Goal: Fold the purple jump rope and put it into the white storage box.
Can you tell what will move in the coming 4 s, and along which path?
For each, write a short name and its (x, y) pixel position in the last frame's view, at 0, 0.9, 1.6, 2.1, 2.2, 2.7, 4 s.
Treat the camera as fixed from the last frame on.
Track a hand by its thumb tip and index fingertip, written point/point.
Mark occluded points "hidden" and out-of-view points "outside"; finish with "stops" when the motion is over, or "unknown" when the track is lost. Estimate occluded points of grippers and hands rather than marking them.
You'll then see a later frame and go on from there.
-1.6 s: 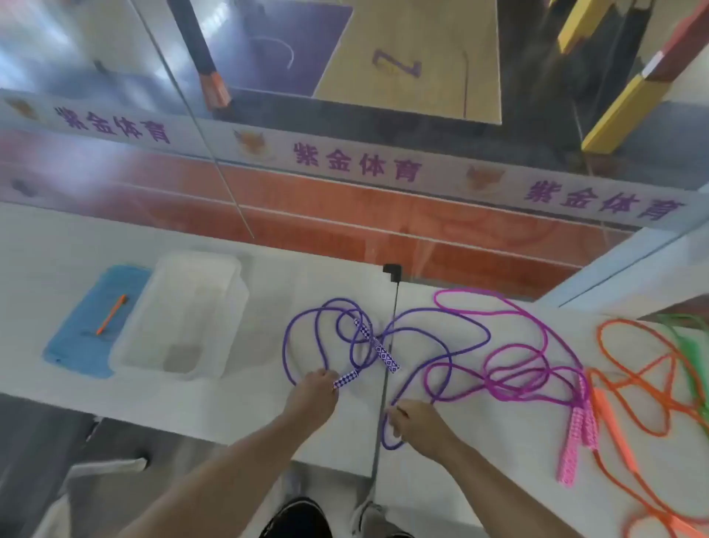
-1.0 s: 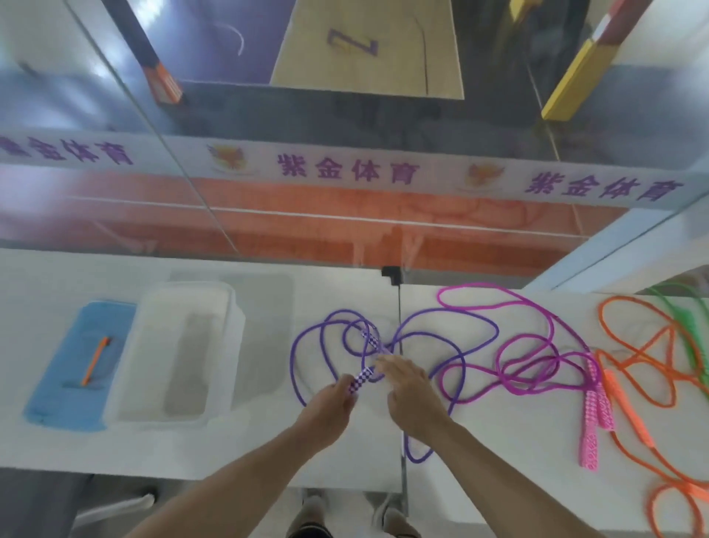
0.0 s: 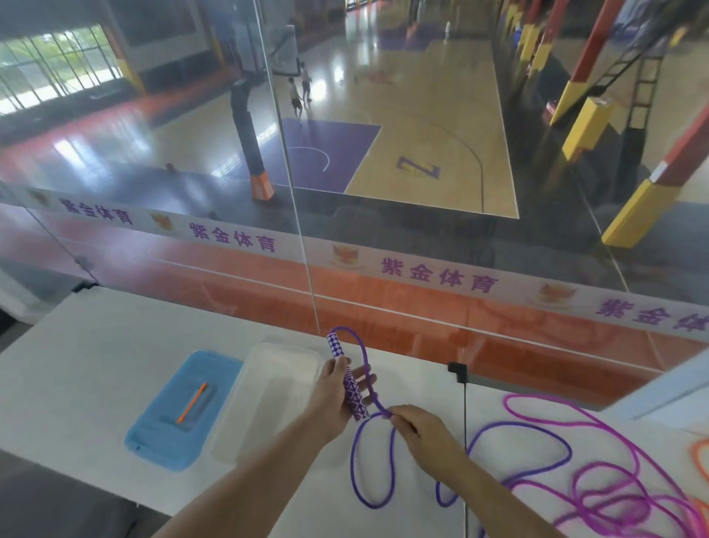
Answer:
purple jump rope: (385, 416) (393, 424) (420, 436) (419, 424) (418, 422) (393, 427) (410, 447)
left hand: (342, 360)/(353, 366) (328, 356)/(331, 360) (406, 455)/(394, 462) (333, 384)/(331, 396) (325, 379)/(327, 393) (388, 400)/(389, 410) (402, 484)/(391, 474)
right hand: (393, 417)/(382, 416) (439, 435)/(440, 448) (426, 399)/(423, 396) (459, 405)/(456, 417) (461, 410)/(450, 422) (399, 432)/(391, 447) (433, 405)/(429, 411)

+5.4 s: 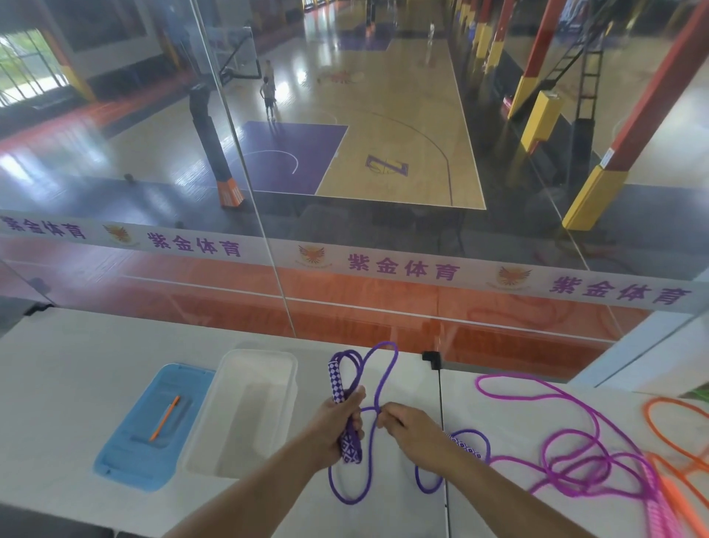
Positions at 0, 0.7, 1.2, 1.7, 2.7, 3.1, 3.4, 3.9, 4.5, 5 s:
purple jump rope: (363, 413) (355, 418) (349, 419) (383, 432) (346, 414) (354, 411) (357, 408) (321, 407) (382, 430) (327, 406)
left hand: (366, 392)/(364, 404) (349, 377)/(350, 387) (333, 388)/(326, 401) (404, 433)/(404, 443) (344, 381)/(343, 389) (353, 378)/(362, 382) (358, 377)/(364, 385) (329, 379)/(316, 389) (388, 455)/(375, 453) (341, 423)/(336, 422)
right hand: (382, 415)/(375, 429) (379, 434)/(374, 449) (413, 412)/(414, 426) (399, 376)/(393, 387) (407, 392)/(399, 406) (382, 412)/(378, 429) (384, 423)/(382, 440) (413, 430)/(417, 442) (400, 387)/(397, 395) (443, 373)/(441, 383)

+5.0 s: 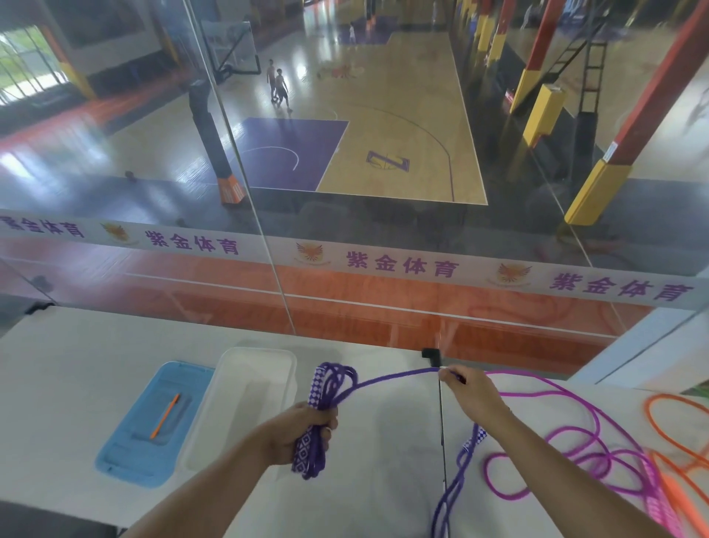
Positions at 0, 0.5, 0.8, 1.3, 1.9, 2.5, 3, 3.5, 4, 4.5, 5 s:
purple jump rope: (325, 405) (349, 407) (347, 406) (292, 386) (359, 409) (318, 401) (355, 400) (336, 396) (336, 396) (360, 412) (384, 427)
left hand: (339, 421)/(334, 420) (366, 391)/(364, 404) (365, 399)/(360, 402) (314, 372)/(305, 380) (380, 421)/(374, 417) (342, 397)/(331, 407) (379, 401)/(369, 399) (350, 381)/(355, 384) (336, 409)/(337, 400) (383, 422)/(378, 413) (404, 454)/(408, 431)
right hand: (442, 371)/(439, 381) (370, 402)/(364, 418) (364, 417)/(367, 434) (410, 410)/(407, 426) (385, 369)/(390, 381) (428, 371)/(423, 384) (374, 418)/(370, 431) (388, 434)/(392, 450) (409, 412)/(412, 417) (387, 385)/(393, 402) (371, 392)/(381, 388)

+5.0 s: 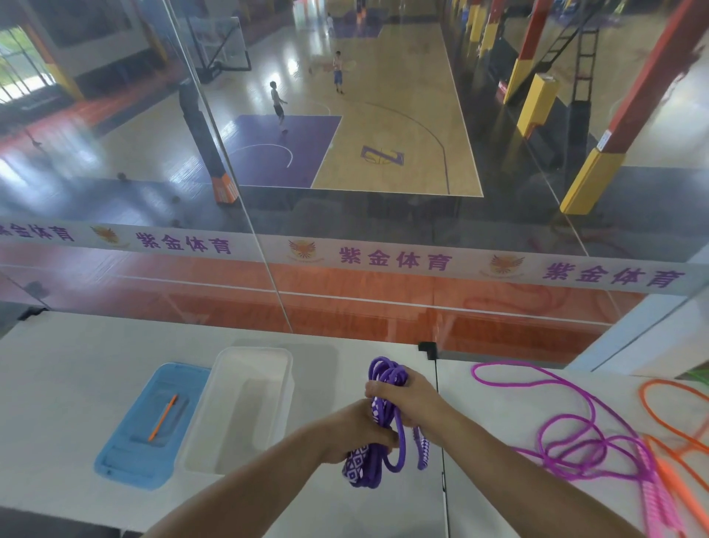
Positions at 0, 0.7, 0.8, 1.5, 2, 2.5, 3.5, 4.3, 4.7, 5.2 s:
purple jump rope: (379, 422) (381, 410) (351, 397) (344, 393) (383, 384) (369, 402) (401, 378) (394, 396) (364, 377) (361, 376)
left hand: (399, 447)/(403, 425) (384, 441)/(382, 430) (358, 420)/(353, 413) (326, 414)/(327, 407) (367, 416)/(373, 401) (342, 410)/(344, 398) (373, 383)/(373, 362) (406, 410)/(387, 393) (375, 386)/(362, 373) (367, 385)/(366, 381)
right hand: (365, 388)/(376, 383) (389, 369)/(388, 381) (401, 372)/(400, 391) (410, 399)/(412, 407) (406, 399)/(401, 401) (392, 406)/(397, 412) (377, 363)/(390, 392) (381, 381)/(386, 400) (401, 400)/(403, 410) (406, 363)/(405, 382)

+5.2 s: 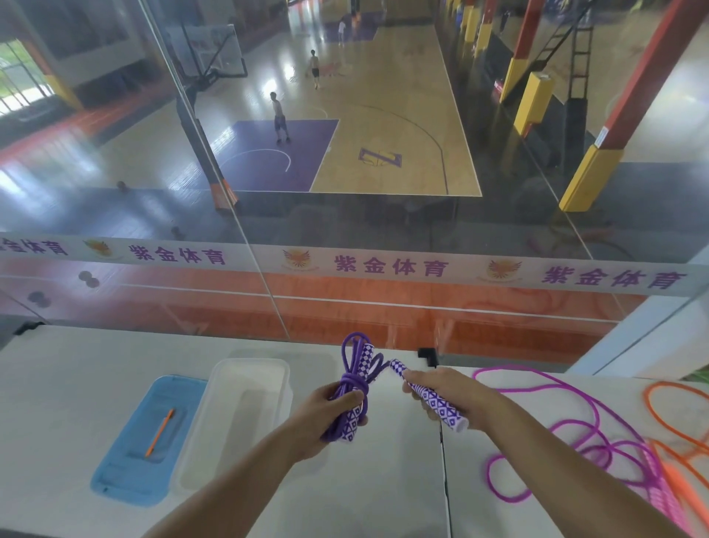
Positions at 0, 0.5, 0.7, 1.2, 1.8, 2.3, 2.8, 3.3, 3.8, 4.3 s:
purple jump rope: (357, 388) (366, 396) (364, 400) (345, 415) (334, 432) (322, 447) (349, 435) (363, 424) stops
left hand: (363, 398)/(362, 393) (370, 404)/(378, 396) (368, 411)/(376, 399) (348, 420)/(351, 416) (338, 429)/(352, 442) unknown
right hand: (402, 375)/(403, 394) (384, 371)/(378, 390) (383, 374)/(379, 394) (378, 404)/(371, 397) (370, 423)/(351, 398) (344, 451)/(346, 431) (361, 459)/(359, 448) (365, 423)/(367, 425) (366, 425)/(365, 423) (365, 427)/(371, 424)

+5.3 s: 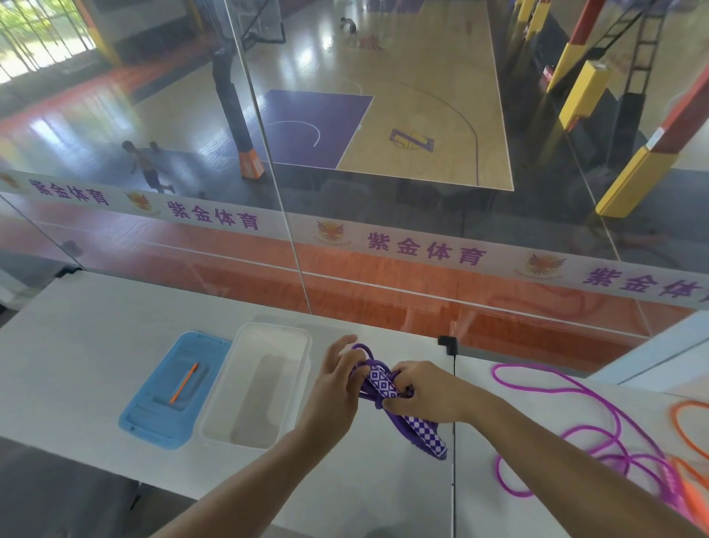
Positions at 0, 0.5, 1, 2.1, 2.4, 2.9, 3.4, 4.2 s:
purple jump rope: (395, 399) (390, 403) (396, 408) (316, 396) (264, 366) (243, 377) (246, 380) (233, 390)
left hand: (366, 369)/(369, 362) (375, 374)/(371, 361) (382, 374)/(381, 375) (283, 353)/(294, 353) (216, 362)/(219, 355) (217, 387)/(210, 390) (223, 376)/(226, 379) (297, 353)/(290, 358)
right hand: (385, 403)/(390, 393) (374, 406)/(389, 401) (376, 410)/(386, 379) (298, 402)/(304, 385) (250, 361)/(264, 364) (247, 372)/(252, 376) (257, 371)/(266, 375) (328, 346)/(334, 365)

